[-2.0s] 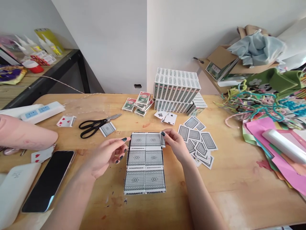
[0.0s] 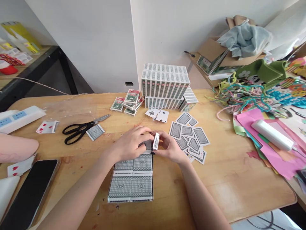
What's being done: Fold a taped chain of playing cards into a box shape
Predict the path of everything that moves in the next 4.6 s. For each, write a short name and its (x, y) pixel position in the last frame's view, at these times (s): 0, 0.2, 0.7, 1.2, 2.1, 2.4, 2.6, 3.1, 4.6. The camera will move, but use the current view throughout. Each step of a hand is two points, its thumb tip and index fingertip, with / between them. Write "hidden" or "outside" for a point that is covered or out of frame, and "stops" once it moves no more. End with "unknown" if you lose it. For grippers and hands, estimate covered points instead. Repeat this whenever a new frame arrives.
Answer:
single playing card: (156, 141) (156, 141) (172, 131) (161, 144) (159, 146) (160, 144) (163, 142) (160, 147) (159, 141)
left hand: (144, 144)/(154, 143) (145, 144)/(153, 145) (146, 143)/(153, 147) (141, 142)/(146, 147) (140, 140)/(145, 146) (140, 139)/(143, 146) (141, 139)/(144, 146) (142, 139)/(149, 140) (145, 134)/(151, 136)
right hand: (154, 154)/(152, 135) (153, 152)/(152, 134) (165, 133)/(169, 130) (156, 139)/(155, 142) (155, 140)/(159, 143) (157, 138)/(161, 141) (159, 136)/(165, 139) (157, 141)/(162, 143) (156, 143)/(159, 143)

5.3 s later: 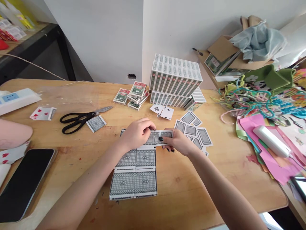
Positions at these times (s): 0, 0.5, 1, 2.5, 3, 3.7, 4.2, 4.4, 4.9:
left hand: (148, 128)/(156, 132) (142, 125)/(149, 126) (124, 133)/(133, 131) (124, 133)/(133, 132) (125, 134)/(133, 132) stops
right hand: (160, 140)/(165, 140) (158, 137)/(163, 143) (159, 139)/(160, 139) (158, 136)/(163, 140) (156, 137)/(163, 139) (156, 135)/(162, 138) stops

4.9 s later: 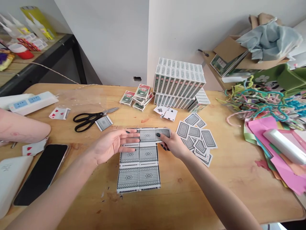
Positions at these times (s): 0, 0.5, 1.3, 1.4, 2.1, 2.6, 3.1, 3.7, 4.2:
right hand: (157, 133)/(163, 139) (156, 135)/(162, 139) (157, 138)/(162, 144) (157, 138)/(161, 146) (159, 139)/(165, 144) (157, 140)/(164, 143) (155, 138)/(162, 143) (155, 141)/(164, 150) (162, 143)/(165, 149)

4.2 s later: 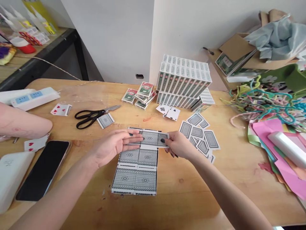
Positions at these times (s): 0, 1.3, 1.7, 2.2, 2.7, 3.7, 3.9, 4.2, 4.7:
single playing card: (160, 139) (155, 137) (153, 133) (149, 129) (148, 131) (149, 133) stops
left hand: (131, 134)/(140, 133) (157, 152)/(157, 137) (156, 137)/(156, 141) (149, 133)/(153, 141) (147, 135)/(148, 144) (144, 128)/(146, 133) (143, 128)/(145, 134) (142, 128)/(142, 131) (142, 128)/(143, 130)
right hand: (164, 143)/(167, 149) (161, 135)/(165, 144) (161, 134)/(164, 144) (157, 132)/(157, 139) (150, 134)/(150, 124) (156, 128)/(159, 134) (155, 132)/(157, 136) (150, 130)/(154, 132) (150, 135)/(154, 137)

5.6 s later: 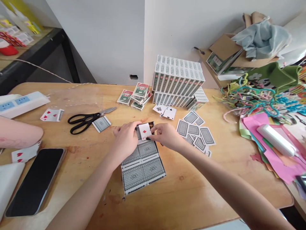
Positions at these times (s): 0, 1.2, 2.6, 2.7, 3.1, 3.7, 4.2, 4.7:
box of taped playing cards: (141, 157) (157, 134) (157, 130) (157, 130) (158, 127) (156, 126) stops
single playing card: (144, 132) (146, 130) (148, 139) (148, 139) (151, 141) (157, 141) (158, 143) (153, 137)
left hand: (134, 130)/(142, 125) (135, 124)/(142, 129) (141, 122)/(142, 127) (141, 122)/(143, 126) (139, 122)/(141, 125) (140, 124)/(145, 128) (140, 124)/(147, 124) (137, 121)/(139, 120)
right hand: (149, 139)/(150, 136) (156, 123)/(153, 127) (153, 135)/(155, 140) (153, 135)/(155, 141) (154, 135)/(166, 128) (153, 145)/(161, 124) (155, 142)/(156, 126) (154, 141)/(149, 131)

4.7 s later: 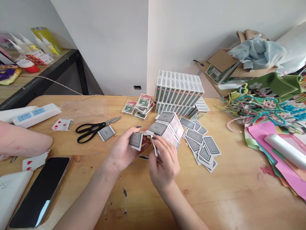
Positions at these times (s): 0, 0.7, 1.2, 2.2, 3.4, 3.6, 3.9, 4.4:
box of taped playing cards: (159, 134) (159, 133) (160, 133) (163, 134) stops
single playing card: (155, 147) (156, 145) (156, 145) (159, 148) (164, 147) (164, 148) stops
left hand: (141, 130)/(143, 130) (143, 136)/(143, 142) (144, 138)/(143, 143) (148, 142)/(147, 147) (152, 144)/(150, 150) (152, 144)/(148, 151) (154, 146)/(151, 153) (155, 147)/(153, 153)
right hand: (157, 151)/(151, 141) (157, 149)/(150, 138) (153, 148)/(157, 140) (164, 151)/(158, 159) (167, 152)/(161, 159) (168, 151)/(163, 161) (171, 151)/(164, 160) (171, 151)/(163, 158)

